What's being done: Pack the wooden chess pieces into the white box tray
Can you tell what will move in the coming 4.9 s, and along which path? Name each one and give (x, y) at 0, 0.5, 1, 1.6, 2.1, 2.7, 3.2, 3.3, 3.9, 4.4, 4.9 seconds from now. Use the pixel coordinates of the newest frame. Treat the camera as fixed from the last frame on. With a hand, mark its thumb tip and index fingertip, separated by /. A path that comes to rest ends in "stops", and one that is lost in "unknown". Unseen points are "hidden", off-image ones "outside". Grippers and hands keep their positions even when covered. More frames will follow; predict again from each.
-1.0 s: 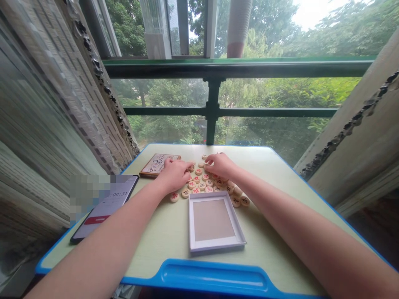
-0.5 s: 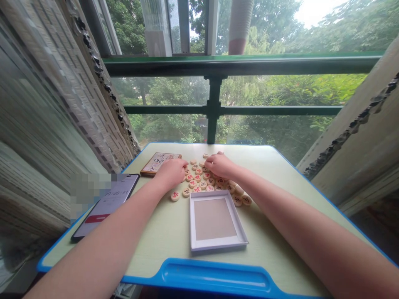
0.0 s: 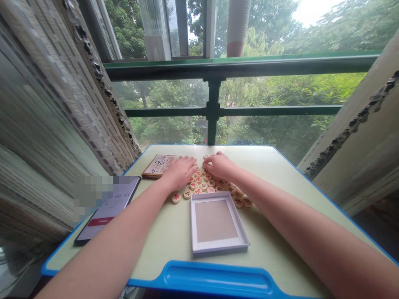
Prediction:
left hand: (196, 166)/(197, 162) (197, 166)/(196, 168) (196, 165)/(194, 173) (193, 160)/(194, 172) (198, 168)/(194, 175) (195, 166)/(194, 173) (198, 167)/(195, 175) (197, 167)/(195, 175) (195, 168)/(195, 176) stops
right hand: (205, 164)/(204, 166) (210, 165)/(206, 162) (213, 167)/(205, 167) (218, 159)/(212, 161) (220, 159)/(213, 161) (225, 173)/(223, 170) (229, 172)/(222, 172) (229, 171)/(222, 172) (228, 168)/(223, 165) (226, 159)/(222, 153) (219, 160)/(217, 160)

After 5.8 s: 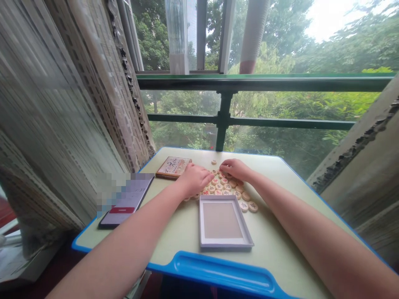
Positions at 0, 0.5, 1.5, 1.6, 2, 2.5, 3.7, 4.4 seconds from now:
white box tray: (224, 223) (224, 224) (223, 238) (223, 240) (225, 240) (225, 242) (226, 239) (226, 237)
left hand: (213, 175)/(208, 182) (219, 199)/(220, 197) (219, 207)/(221, 211) stops
right hand: (221, 166)/(221, 170) (225, 165)/(224, 167) (257, 212)/(254, 198) (255, 216)/(257, 204) (249, 208)/(256, 202) (245, 198)/(250, 197) (244, 192)/(239, 191) (242, 186)/(243, 193)

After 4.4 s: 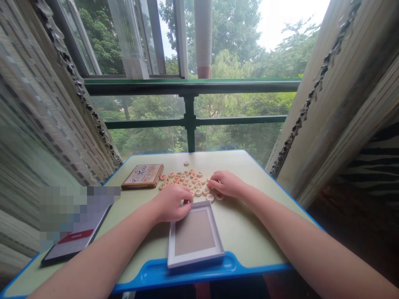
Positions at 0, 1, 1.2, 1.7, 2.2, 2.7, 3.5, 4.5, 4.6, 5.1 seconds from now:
white box tray: (195, 233) (195, 232) (195, 232) (197, 232) (198, 233) (197, 230) (194, 228) (195, 228) (194, 231) (192, 223)
left hand: (189, 204)/(191, 209) (188, 203)/(188, 209) (187, 203)/(188, 208) (189, 203)/(188, 209) (189, 203)/(189, 209) (189, 203)/(189, 208) (190, 199)/(189, 204) (155, 200)/(147, 200) (153, 205)/(148, 205) (153, 200)/(152, 201)
right hand: (209, 181)/(212, 188) (204, 182)/(205, 181) (204, 181)/(206, 181) (208, 178)/(208, 183) (212, 177)/(211, 179) (210, 177)/(211, 176) (209, 185)/(202, 182) (208, 199)/(207, 202) (207, 200)/(206, 203) (205, 196)/(205, 199)

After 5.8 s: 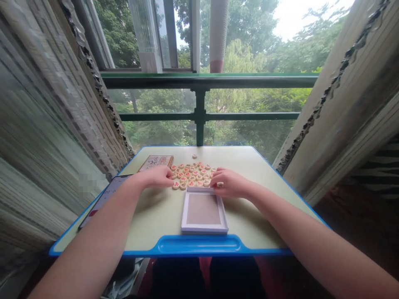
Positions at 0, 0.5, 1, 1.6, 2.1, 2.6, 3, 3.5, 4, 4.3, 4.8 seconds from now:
left hand: (169, 184)/(163, 181) (184, 170)/(177, 179) (174, 170)/(178, 169) (173, 168)/(175, 169) (195, 173)/(194, 167) (199, 181)/(203, 175) (197, 182)/(201, 174) (195, 185)/(196, 182) (195, 182)/(195, 178) (197, 184)/(196, 184) (200, 179)/(199, 178)
right hand: (216, 188)/(213, 191) (216, 186)/(210, 188) (211, 180)/(208, 181) (209, 179)/(209, 182) (207, 179)/(204, 176) (204, 182)/(202, 178) (202, 184)/(203, 180) (203, 185)/(202, 183) (204, 186)/(200, 182) (204, 189)/(199, 184) (202, 183)/(203, 182)

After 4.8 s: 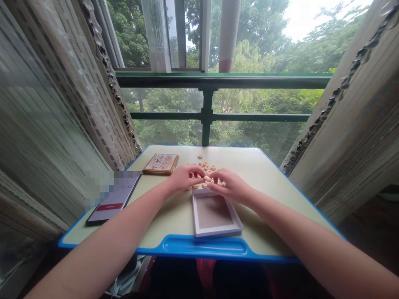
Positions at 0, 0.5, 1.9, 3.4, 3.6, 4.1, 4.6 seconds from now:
round wooden chess piece with red character: (208, 179) (210, 181) (201, 198) stops
left hand: (207, 179)/(205, 177) (199, 175)/(201, 173) (197, 192)/(199, 196) (192, 166)/(191, 169) (190, 166)/(190, 168) (194, 173)/(195, 173) (194, 172)/(197, 172)
right hand: (209, 183)/(209, 181) (208, 189)/(210, 181) (202, 200)/(202, 200) (206, 196)/(206, 193) (209, 190)/(209, 188) (206, 188)/(208, 189) (207, 192)/(212, 193)

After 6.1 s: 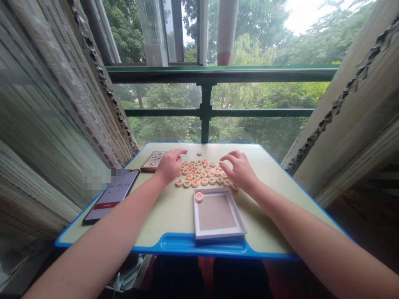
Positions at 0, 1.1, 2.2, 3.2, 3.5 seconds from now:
left hand: (178, 156)/(187, 153) (185, 166)/(193, 164) (195, 171)/(202, 171) (210, 178)/(208, 173) (209, 179)/(204, 173)
right hand: (220, 161)/(220, 161) (231, 155)/(229, 146) (232, 173)/(232, 174) (211, 173)/(212, 168) (212, 173)/(215, 166)

